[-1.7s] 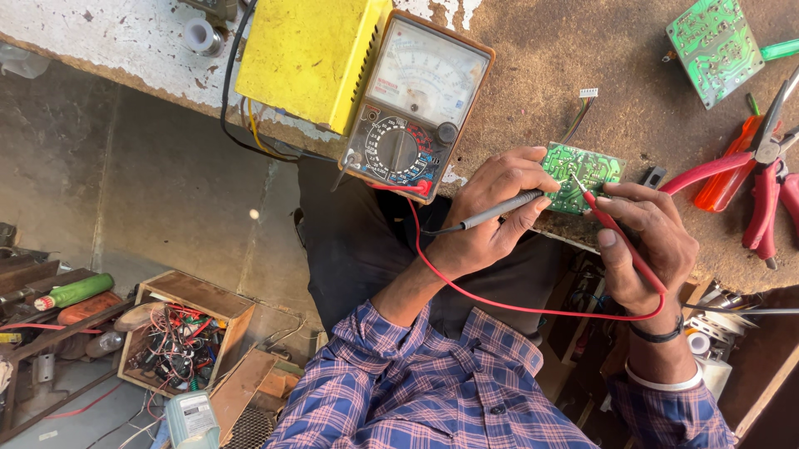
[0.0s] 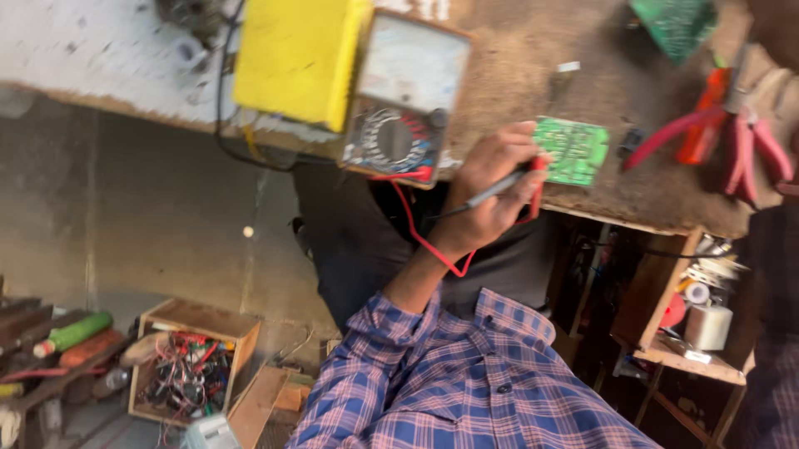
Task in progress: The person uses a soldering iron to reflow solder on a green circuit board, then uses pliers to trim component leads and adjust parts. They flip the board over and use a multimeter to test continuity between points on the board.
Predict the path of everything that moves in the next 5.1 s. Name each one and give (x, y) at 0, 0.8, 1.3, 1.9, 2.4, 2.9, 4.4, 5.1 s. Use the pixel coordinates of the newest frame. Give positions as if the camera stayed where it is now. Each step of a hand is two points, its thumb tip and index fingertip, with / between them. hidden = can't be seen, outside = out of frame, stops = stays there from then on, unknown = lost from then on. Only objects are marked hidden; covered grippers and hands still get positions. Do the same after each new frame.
red multimeter probe: (537, 185) (537, 166) (535, 168) (536, 165) (534, 168) (537, 196) (537, 165) (536, 166)
gray-black multimeter probe: (494, 190) (509, 192) (507, 192) (506, 191) (504, 195) (492, 190) (500, 172) (498, 175)
small green screwdriver: hidden (420, 70) (426, 74) (396, 75) (403, 71) (395, 78) (396, 57) (395, 54)
left hand: (543, 175)/(538, 157) (541, 178)/(537, 161) (543, 179)/(542, 152) (541, 180)/(541, 153) (540, 180)/(538, 158) (536, 174)/(532, 197) (543, 161)/(538, 138) (542, 162)/(536, 135)
right hand: outside/(681, 16) (424, 69)/(419, 52) (429, 80)/(429, 55) (406, 91)/(394, 73) (409, 94)/(412, 72) (403, 118)/(401, 66) (402, 82)/(378, 52) (396, 82)/(379, 42)

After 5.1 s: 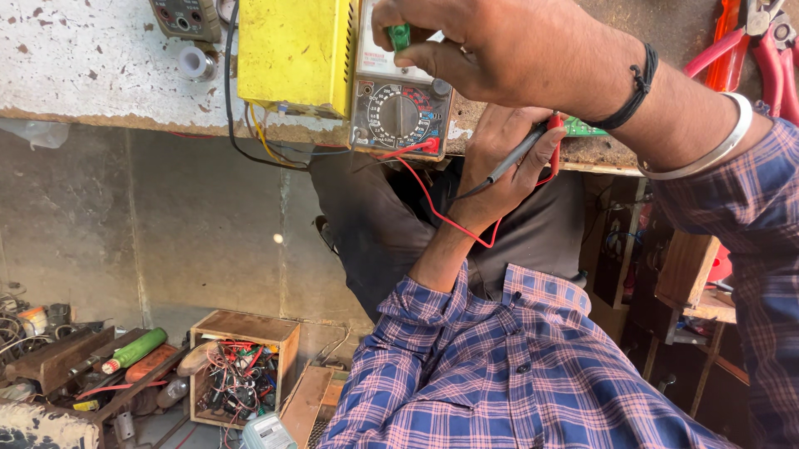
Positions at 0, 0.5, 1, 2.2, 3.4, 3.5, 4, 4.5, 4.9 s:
red multimeter probe: (556, 140) (556, 137) (556, 139) (556, 140) (555, 139) (555, 139) (554, 137) (561, 147) (569, 152)
left hand: (562, 135)/(553, 108) (563, 132)/(552, 110) (565, 134)/(553, 116) (565, 133)/(558, 112) (563, 136)/(557, 113) (564, 136)/(558, 113) (563, 135)/(557, 112) (569, 135)/(560, 112) (578, 145)/(567, 123)
right hand: (404, 66)/(382, 28) (409, 64)/(399, 35) (407, 66)/(413, 20) (411, 61)/(403, 30) (408, 62)/(384, 38) (408, 60)/(381, 35) (408, 59)/(378, 33) (415, 57)/(378, 20) (420, 67)/(375, 14)

